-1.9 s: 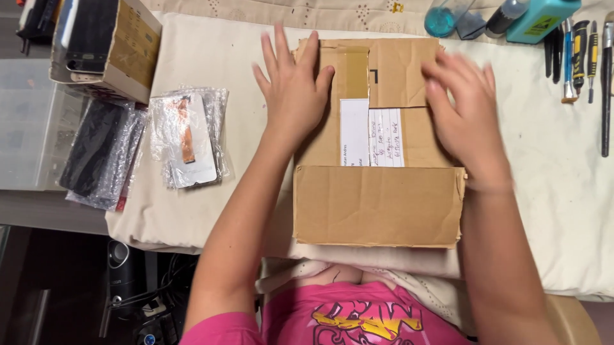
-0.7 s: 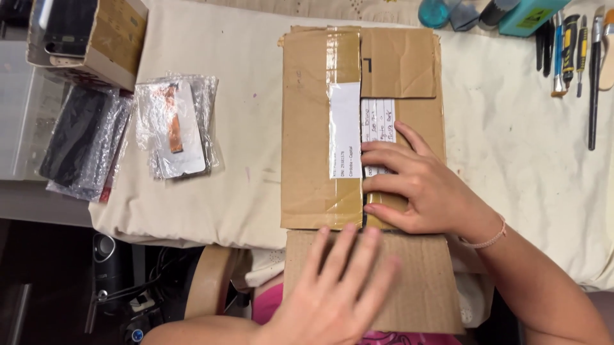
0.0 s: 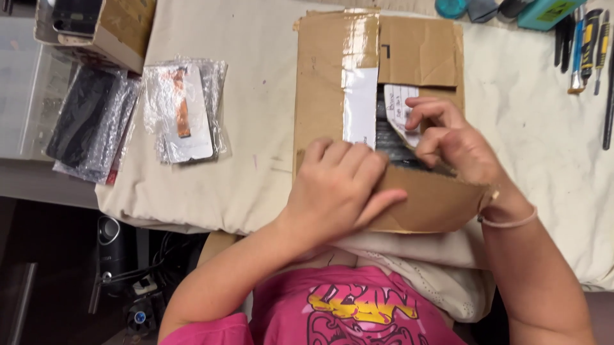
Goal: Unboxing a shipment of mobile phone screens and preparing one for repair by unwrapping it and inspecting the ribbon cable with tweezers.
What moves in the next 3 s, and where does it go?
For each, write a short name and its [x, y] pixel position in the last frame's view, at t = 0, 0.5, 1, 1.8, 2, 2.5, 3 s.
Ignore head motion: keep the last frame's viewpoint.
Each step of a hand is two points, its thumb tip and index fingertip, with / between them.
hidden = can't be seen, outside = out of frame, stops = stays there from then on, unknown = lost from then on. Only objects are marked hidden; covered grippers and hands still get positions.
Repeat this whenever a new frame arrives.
brown cardboard shipping box: [379, 117] [381, 119] [383, 122] [382, 120] [379, 120] [364, 137] outside
left hand: [407, 190]/[372, 169] [394, 171]/[401, 148] [395, 198]/[411, 173] [308, 177]/[292, 130] [306, 159]/[294, 135] [294, 177]/[318, 171] outside
right hand: [445, 138]/[428, 170] [482, 96]/[465, 157] [506, 95]/[483, 155] [457, 222]/[466, 172] [460, 210]/[443, 179] [434, 234]/[451, 178] [304, 268]/[304, 178]

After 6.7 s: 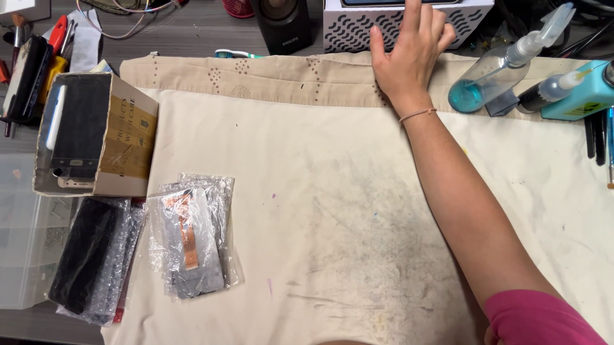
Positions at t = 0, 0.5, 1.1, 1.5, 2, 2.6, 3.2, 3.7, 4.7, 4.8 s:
phone screen with orange ribbon cable: [191, 241] [191, 241] [191, 241] [191, 241] [191, 241] [191, 241] [197, 230] [190, 234] [170, 219] [170, 221]
clear plastic sleeve: [187, 238] [187, 238] [187, 238] [187, 238] [187, 238] [187, 238] [197, 225] [190, 229] [169, 214] [169, 217]
right hand: [374, 27]/outside [373, 28]/outside [372, 31]/outside [384, 19]/outside [381, 215]/[372, 173] [420, 228]/[410, 220] [420, 239]/[413, 231] [420, 241]/[411, 233] [414, 246]/[407, 239] [415, 247]/[406, 239]

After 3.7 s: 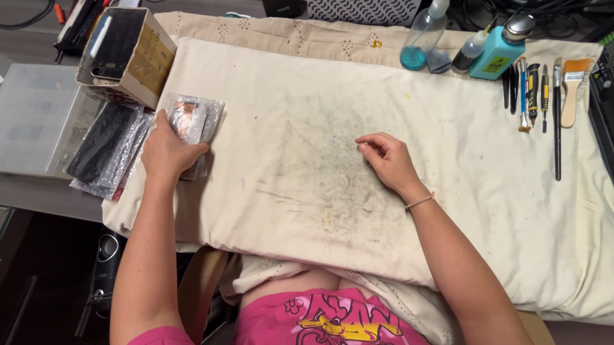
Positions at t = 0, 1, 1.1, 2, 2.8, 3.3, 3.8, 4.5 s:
phone screen with orange ribbon cable: [188, 132] [173, 128] [173, 130] [181, 125] [374, 146] [363, 150] [375, 133] [367, 128]
clear plastic sleeve: [188, 130] [173, 126] [173, 128] [191, 125] [380, 152] [370, 154] [385, 137] [374, 124]
left hand: [210, 149]/[161, 113] [177, 126]/[156, 110] [172, 126]/[152, 108] [166, 112]/[158, 83] [351, 123]/[355, 111] [341, 129]/[347, 122] [339, 135]/[341, 133] [335, 143]/[339, 139]
right hand: [363, 146]/[357, 140] [359, 150]/[354, 145] [359, 150]/[353, 146] [357, 146]/[352, 143] [384, 136]/[393, 124] [389, 135]/[385, 143] [391, 149]/[387, 155] [373, 139]/[374, 139]

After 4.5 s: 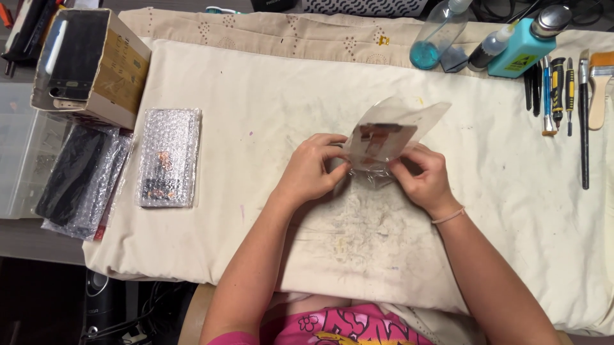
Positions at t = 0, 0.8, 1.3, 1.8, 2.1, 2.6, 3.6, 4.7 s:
phone screen with orange ribbon cable: [380, 146] [373, 137] [378, 144] [374, 135] [375, 148] [359, 145] [344, 119] [401, 169]
clear plastic sleeve: [388, 140] [379, 146] [382, 152] [370, 149] [373, 160] [372, 141] [391, 113] [513, 133]
left hand: [345, 166]/[349, 161] [347, 163]/[348, 154] [349, 149]/[349, 144] [336, 160]/[341, 154] [337, 170]/[342, 164] [315, 131]/[315, 124] [300, 119]/[299, 116] [372, 174]/[344, 170]
right hand: [387, 158]/[388, 158] [372, 166]/[378, 161] [370, 167]/[376, 163] [372, 170]/[380, 163] [368, 172]/[376, 159] [430, 139]/[424, 126] [464, 118]/[451, 135] [600, 162]/[581, 142]

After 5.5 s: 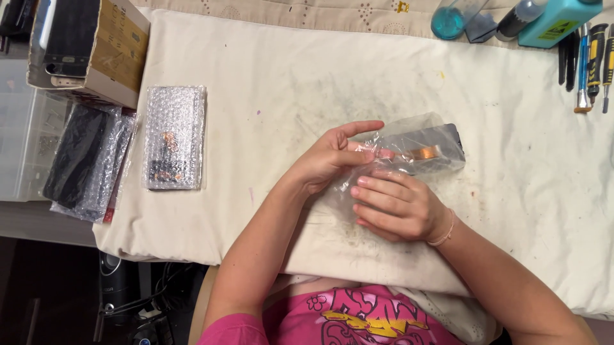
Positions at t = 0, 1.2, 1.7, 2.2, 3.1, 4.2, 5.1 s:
phone screen with orange ribbon cable: [414, 151] [429, 129] [459, 114] stops
clear plastic sleeve: [384, 168] [364, 90] [378, 116] [369, 113] [330, 119] [260, 89] [248, 121]
left hand: [371, 156]/[380, 125] [346, 130]/[335, 81] [343, 154]/[320, 85] [340, 152]/[307, 90] [299, 105]/[287, 71] [309, 128]/[290, 83] [269, 117]/[271, 97]
right hand: [357, 217]/[355, 211] [422, 124]/[481, 79] [404, 163]/[410, 125] [370, 183]/[358, 169] [369, 190]/[369, 141] [579, 109]/[589, 108] [574, 111]/[579, 114]

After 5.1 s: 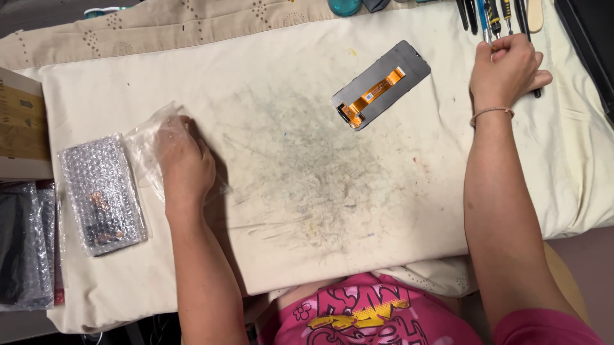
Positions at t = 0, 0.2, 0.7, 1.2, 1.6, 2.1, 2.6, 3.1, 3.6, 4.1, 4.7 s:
phone screen with orange ribbon cable: [381, 85] [381, 85] [381, 85] [381, 85] [381, 85] [381, 85] [381, 85] [388, 84] [327, 92] [327, 91] [326, 107]
clear plastic sleeve: [173, 153] [171, 151] [165, 130] [160, 125] [158, 137] stops
black and yellow screwdriver: [492, 17] [493, 9] [497, 5] [326, 58] [178, 104] [133, 120] [151, 138] stops
black tweezers: [472, 16] [472, 16] [472, 16] [472, 16] [472, 16] [472, 16] [472, 16] [504, 6] [477, 15] [452, 37] [459, 11]
left hand: [195, 142]/[190, 121] [188, 119]/[169, 100] [182, 116]/[176, 92] [176, 111]/[141, 82] [106, 115]/[74, 101] [136, 108]/[102, 98] [236, 117]/[202, 90] [378, 122]/[356, 89] [283, 100]/[284, 74] [355, 116]/[310, 77] [321, 147]/[289, 105]
right hand: [488, 48]/[492, 50] [478, 43]/[492, 30] [507, 25]/[498, 23] unknown

